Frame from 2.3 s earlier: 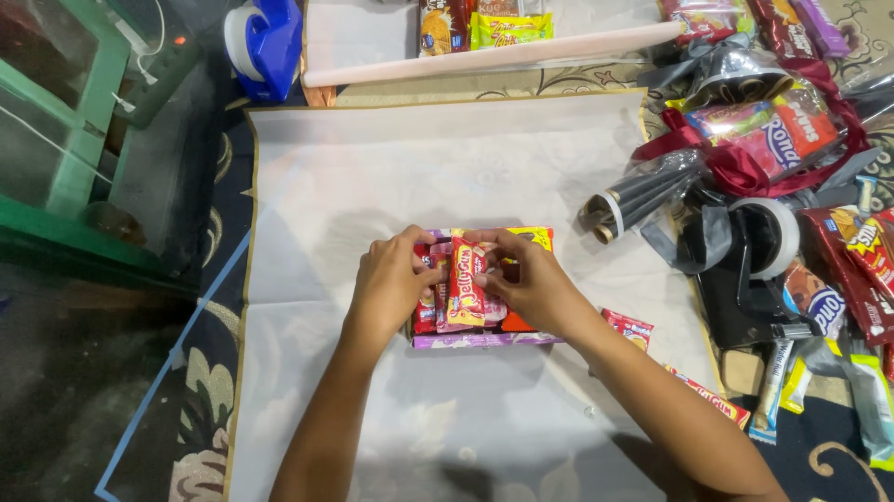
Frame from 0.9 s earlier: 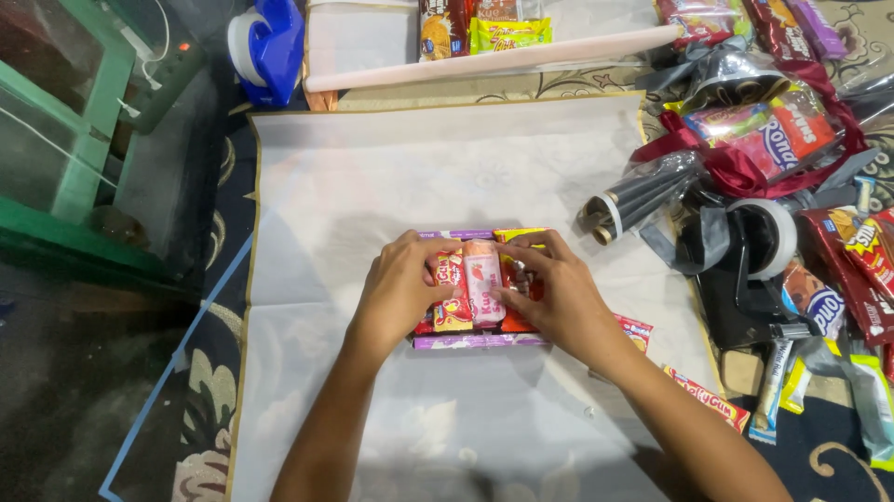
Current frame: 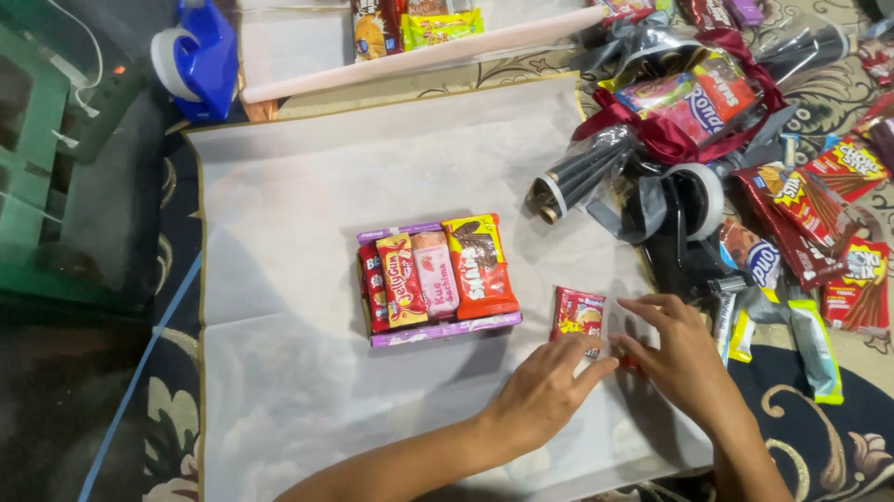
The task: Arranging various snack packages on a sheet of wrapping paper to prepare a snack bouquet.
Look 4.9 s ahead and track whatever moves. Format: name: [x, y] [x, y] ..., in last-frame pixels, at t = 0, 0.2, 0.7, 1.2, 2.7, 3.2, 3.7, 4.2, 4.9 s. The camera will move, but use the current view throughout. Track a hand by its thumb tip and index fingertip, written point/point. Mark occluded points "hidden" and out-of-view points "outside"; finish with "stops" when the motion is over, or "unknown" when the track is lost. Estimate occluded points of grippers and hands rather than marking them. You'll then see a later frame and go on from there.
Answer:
small red snack packet: [578, 319] [580, 323] [589, 324] [598, 331] [815, 265] [815, 265] [815, 265] [815, 265] hidden
red and yellow Jelly Gum packet: [630, 361] [651, 357] [642, 325] [627, 346] [747, 222] stops
left hand: [582, 376]/[611, 357] [575, 362]/[599, 315] [573, 357]/[588, 328] [580, 352]/[600, 344] [591, 381]/[599, 368] [589, 381]/[600, 368] [608, 421]/[625, 436] [362, 324]/[353, 291] [395, 331]/[422, 293]
right hand: [617, 338]/[619, 301] [633, 369]/[643, 331] [621, 306]/[621, 301] [611, 325]/[612, 318] [757, 294]/[758, 334] [706, 324]/[736, 299] [776, 300]/[799, 287] [522, 315]/[519, 256] [506, 304]/[492, 258]

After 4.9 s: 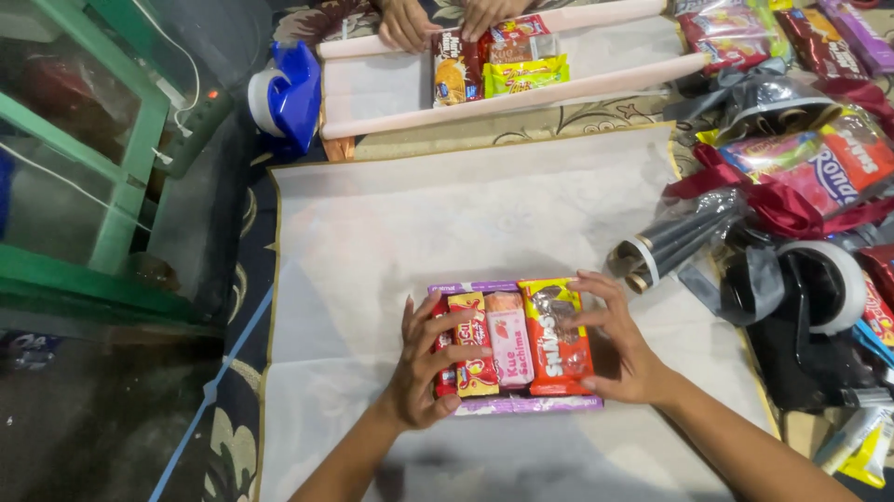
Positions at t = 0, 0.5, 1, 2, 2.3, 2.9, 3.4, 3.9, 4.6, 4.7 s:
left hand: [458, 400]/[486, 355] [454, 403]/[484, 365] [458, 399]/[477, 362] [458, 449]/[486, 389] [457, 437]/[486, 389] [522, 446]/[514, 407] [516, 395]/[526, 369] [533, 440]/[521, 372] [438, 390]/[461, 345] [441, 411]/[473, 365]
right hand: [579, 380]/[567, 326] [586, 387]/[548, 356] [586, 396]/[543, 354] [552, 449]/[523, 394] [535, 436]/[523, 388] [575, 430]/[552, 364] [567, 405]/[549, 368] [599, 434]/[557, 359] [565, 427]/[539, 372] [581, 442]/[542, 372]

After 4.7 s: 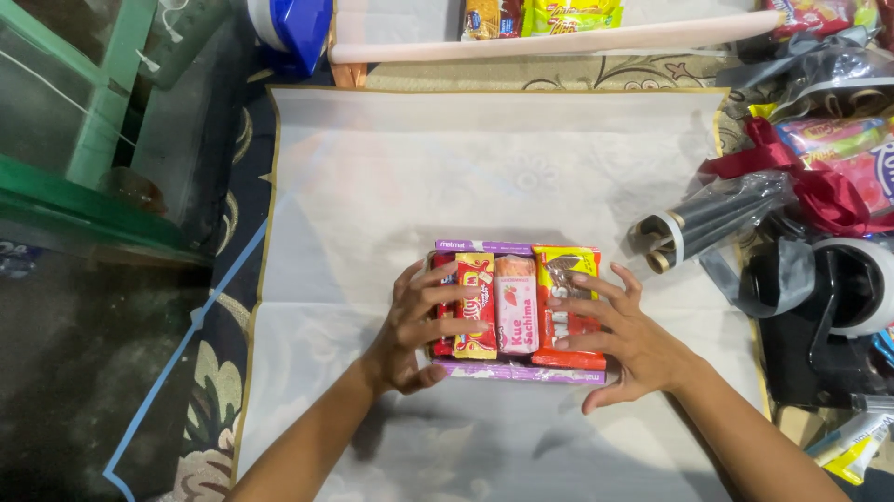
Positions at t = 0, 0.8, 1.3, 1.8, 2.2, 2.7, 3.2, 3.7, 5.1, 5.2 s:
long strip of clear tape: hidden hidden hidden hidden hidden hidden [873, 380] outside outside outside
left hand: [445, 377]/[481, 333] [539, 380]/[565, 361] [537, 375]/[561, 354] [540, 382]/[539, 344] [554, 389]/[548, 338] [778, 469]/[784, 425] [850, 422]/[869, 421] outside/[881, 457] [848, 438]/[844, 431] [857, 440]/[851, 430]
right hand: [582, 420]/[552, 347] [567, 380]/[558, 342] [573, 402]/[568, 327] [612, 383]/[568, 328] [652, 328]/[606, 311] outside/[873, 350] [878, 337]/[872, 376] outside outside outside

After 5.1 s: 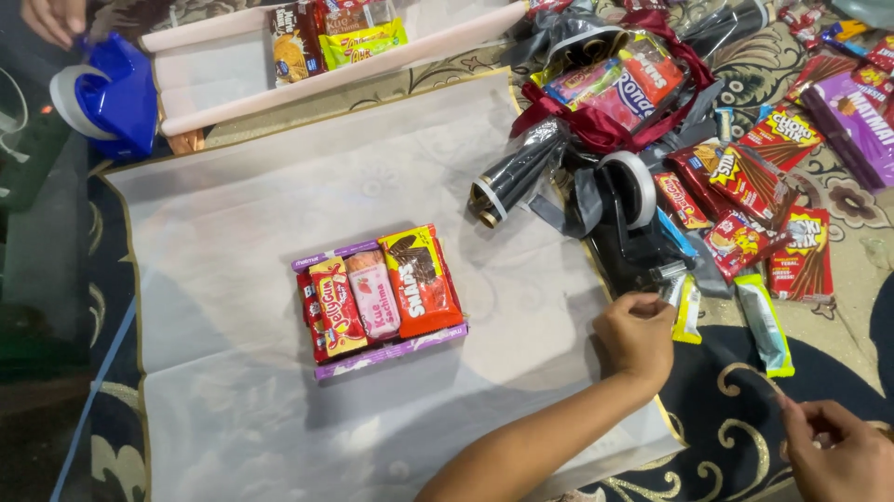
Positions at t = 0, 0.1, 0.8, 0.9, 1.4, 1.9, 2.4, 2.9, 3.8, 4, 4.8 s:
long strip of clear tape: [726, 351] [726, 354] [436, 302] [397, 294] [349, 281] [377, 293] [378, 299] [381, 299] [381, 298] [381, 298] [372, 298]
left hand: [668, 309]/[665, 305] [669, 307]/[666, 302] [336, 291]/[336, 287] [298, 294]/[301, 296] [252, 304]/[259, 313] [289, 316]/[294, 324] [292, 318]/[300, 318] [302, 318]/[311, 322] [315, 316]/[313, 320] [309, 318]/[291, 318] [287, 333]/[288, 316]
right hand: [781, 402]/[788, 430] [781, 402]/[783, 429] [519, 306]/[492, 243] [480, 295]/[476, 263] [445, 261]/[451, 264] [461, 264]/[456, 252] [459, 274]/[455, 272] [457, 281]/[454, 267] [450, 286]/[456, 278] [455, 283]/[457, 274] [480, 272]/[460, 267]

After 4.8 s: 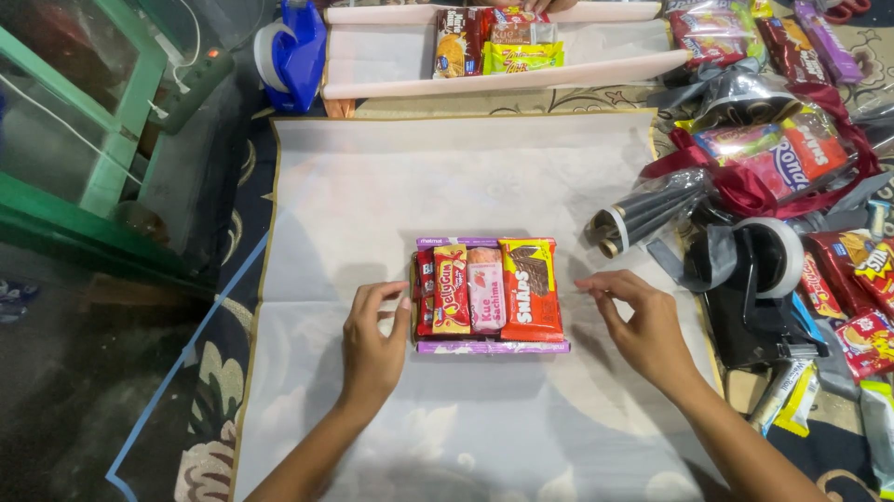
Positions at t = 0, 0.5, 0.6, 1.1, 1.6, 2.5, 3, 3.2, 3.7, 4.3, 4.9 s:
short strip of clear tape: hidden hidden hidden hidden hidden hidden hidden hidden [790, 320] [792, 357] [830, 359]
left hand: [404, 301]/[405, 286] [423, 316]/[428, 287] [421, 313]/[423, 284] [462, 337]/[468, 307] [460, 356]/[462, 302] [468, 375]/[488, 337] [537, 338]/[565, 321] [532, 330]/[567, 322] [549, 343]/[568, 324] [547, 352]/[557, 330] [553, 354]/[551, 321]
right hand: [598, 295]/[579, 284] [583, 328]/[575, 278] [587, 327]/[585, 277] [537, 351]/[528, 303] [528, 362]/[519, 309] [564, 364]/[571, 301] [719, 321]/[711, 317] [816, 328]/[814, 319] [798, 324]/[793, 341] [796, 373]/[790, 384] [847, 376]/[839, 378]

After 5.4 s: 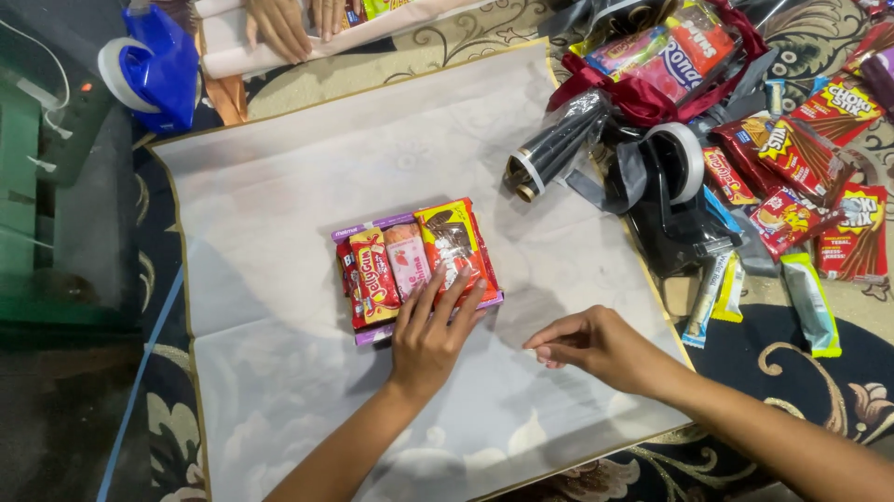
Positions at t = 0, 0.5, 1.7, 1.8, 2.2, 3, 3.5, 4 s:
short strip of clear tape: [528, 350] [499, 341] [484, 330] [484, 330] [483, 328] [483, 326] [485, 319] [485, 315]
right hand: [538, 354]/[526, 346] [501, 342]/[512, 337] [486, 324]/[483, 317] [487, 324]/[482, 316] [487, 324]/[481, 315] [490, 332]/[481, 317] [499, 333]/[487, 319] [489, 326]/[484, 317]

